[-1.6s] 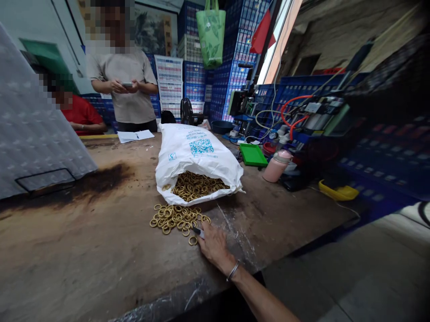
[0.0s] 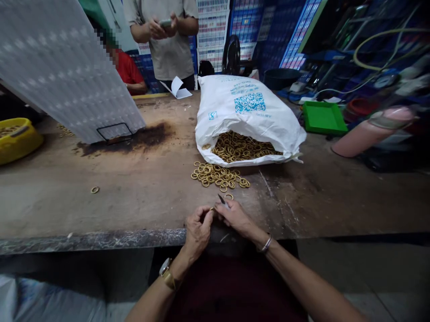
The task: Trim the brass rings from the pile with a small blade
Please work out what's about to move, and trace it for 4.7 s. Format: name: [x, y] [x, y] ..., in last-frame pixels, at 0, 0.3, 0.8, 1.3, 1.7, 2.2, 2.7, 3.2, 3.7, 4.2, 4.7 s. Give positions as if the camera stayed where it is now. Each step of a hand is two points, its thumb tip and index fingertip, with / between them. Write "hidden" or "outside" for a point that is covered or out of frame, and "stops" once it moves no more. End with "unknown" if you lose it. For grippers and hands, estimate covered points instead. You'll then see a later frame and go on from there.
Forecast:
small blade: [223, 201] [222, 199] [218, 212] [216, 213] [233, 194] [223, 203] [219, 203] [216, 213] [215, 214] [226, 186] [236, 184]
brass ring: [229, 197] [229, 197] [229, 197] [229, 197] [228, 197] [216, 206] [210, 210] [209, 210] [209, 210] hidden hidden
left hand: [213, 212]/[215, 212] [216, 211]/[216, 215] [210, 210]/[213, 215] [211, 213]/[211, 220] [210, 213]/[210, 219] [211, 208]/[209, 209] [210, 211]/[212, 219] [207, 210]/[210, 218] [208, 210]/[209, 220] [208, 211]/[210, 221] [210, 207]/[210, 213]
right hand: [215, 205]/[217, 210] [214, 204]/[216, 206] [221, 215]/[218, 217] [220, 215]/[217, 216] [230, 197]/[234, 192] [220, 206]/[222, 206] [212, 207]/[214, 210] [217, 217]/[215, 218] [217, 217]/[213, 217] [227, 189]/[226, 184] [228, 184]/[230, 188]

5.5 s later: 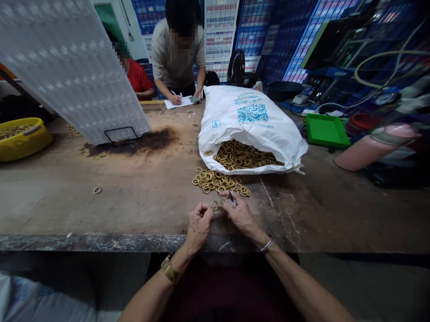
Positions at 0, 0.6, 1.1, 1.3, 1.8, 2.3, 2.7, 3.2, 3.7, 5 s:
small blade: [232, 199] [226, 202] [217, 215] [216, 215] [230, 198] [227, 196] [219, 210] [222, 205] [225, 208] [221, 189]
brass ring: hidden hidden [225, 197] [225, 197] [225, 197] [224, 199] [211, 210] [212, 212] [213, 212] hidden
left hand: [214, 208]/[212, 214] [214, 211]/[215, 214] [214, 211]/[213, 215] [214, 211]/[213, 216] [214, 213]/[215, 218] [206, 210]/[208, 215] [210, 208]/[210, 212] [214, 212]/[213, 217] [210, 212]/[212, 217] [205, 211]/[207, 218]
right hand: [221, 202]/[219, 198] [216, 204]/[216, 208] [220, 218]/[216, 218] [219, 219]/[215, 219] [230, 201]/[230, 198] [228, 199]/[228, 197] [218, 210]/[217, 210] [215, 208]/[216, 211] [219, 209]/[218, 212] [221, 192]/[224, 188]

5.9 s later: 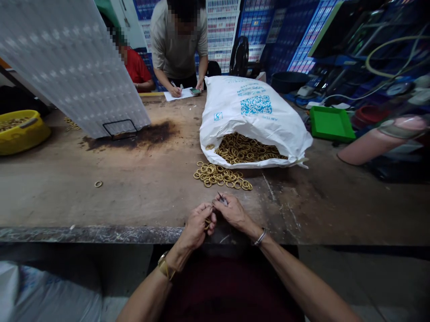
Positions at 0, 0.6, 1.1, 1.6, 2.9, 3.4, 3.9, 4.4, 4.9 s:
small blade: [222, 199] [217, 209] [225, 197] [238, 183] hidden hidden [241, 192] [242, 201] [230, 200]
bunch of brass rings: [208, 223] hidden hidden [206, 223] hidden hidden [202, 234] hidden hidden
brass ring: hidden hidden hidden hidden hidden hidden hidden [229, 211] [220, 207]
right hand: [215, 202]/[215, 205] [217, 212]/[215, 214] [227, 200]/[224, 198] [237, 185]/[238, 181] unknown

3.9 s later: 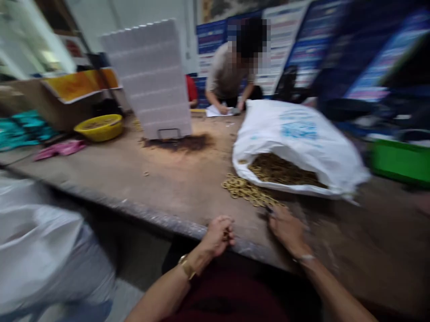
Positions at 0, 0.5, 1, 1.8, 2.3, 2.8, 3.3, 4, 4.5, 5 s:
small blade: [270, 212] [272, 217] [259, 214] [260, 213] [254, 226] [255, 220] [266, 203] [258, 213] stops
bunch of brass rings: [227, 235] hidden hidden hidden hidden hidden [239, 233] [232, 220] [231, 220] [237, 232]
brass ring: hidden [256, 223] [248, 218] [250, 216] [250, 217] [254, 223] hidden hidden hidden hidden
left hand: [236, 222]/[232, 222] [254, 220]/[251, 220] [249, 220]/[250, 223] [252, 218]/[250, 222] [251, 217]/[248, 223] [255, 225]/[252, 232] [247, 222]/[244, 226] [244, 214]/[242, 215] [245, 216]/[243, 220] [244, 216]/[245, 224]
right hand: [276, 215]/[273, 215] [261, 219]/[260, 225] [249, 213]/[251, 219] [250, 212]/[249, 217] [256, 228]/[255, 232] [259, 225]/[256, 223] [264, 205]/[268, 202] [246, 213]/[248, 216] [247, 214]/[247, 220] [246, 214]/[245, 219]

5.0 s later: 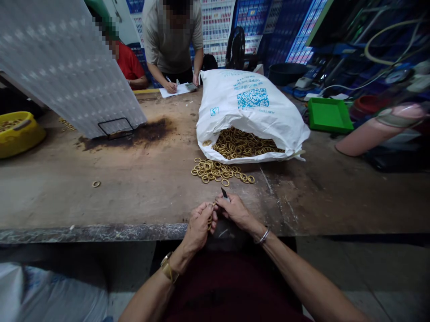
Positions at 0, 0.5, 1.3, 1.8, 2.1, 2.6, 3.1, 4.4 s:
small blade: [225, 195] [219, 208] [228, 185] [227, 184] [224, 196] [222, 200] [221, 197] [218, 188]
brass ring: [225, 182] [225, 182] [225, 182] [223, 184] [213, 198] stops
left hand: [213, 204]/[216, 210] [214, 203]/[214, 209] [207, 201]/[210, 210] [207, 202]/[208, 207] [208, 197]/[208, 199] [211, 200]/[211, 205] [213, 201]/[212, 207] [208, 203]/[210, 211]
right hand: [216, 199]/[217, 203] [220, 211]/[219, 215] [229, 189]/[229, 186] [228, 185]/[229, 183] [219, 196]/[220, 197] [214, 200]/[215, 201] [213, 198]/[215, 202] [219, 191]/[218, 188]

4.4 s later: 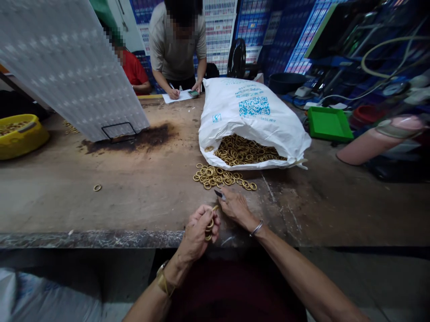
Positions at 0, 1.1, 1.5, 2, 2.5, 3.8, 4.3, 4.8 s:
small blade: [220, 195] [228, 197] [225, 201] [224, 200] [222, 209] [222, 191] [223, 191] [226, 203]
bunch of brass rings: [209, 230] [203, 217] [203, 218] [205, 231] [205, 228] [201, 230] [199, 228] [202, 224]
brass ring: hidden [217, 210] [213, 211] [213, 211] [212, 209] [208, 209] hidden hidden
left hand: [211, 211]/[212, 219] [211, 212]/[216, 206] [214, 214]/[218, 216] [212, 212]/[213, 214] [209, 210]/[210, 214] [206, 212]/[208, 217] [204, 209]/[204, 217] [208, 208]/[208, 207]
right hand: [221, 198]/[220, 195] [219, 207]/[221, 207] [215, 206]/[217, 208] [213, 204]/[214, 209] [217, 211]/[216, 214] [223, 193]/[222, 192] [222, 195]/[224, 191] [220, 204]/[221, 204]

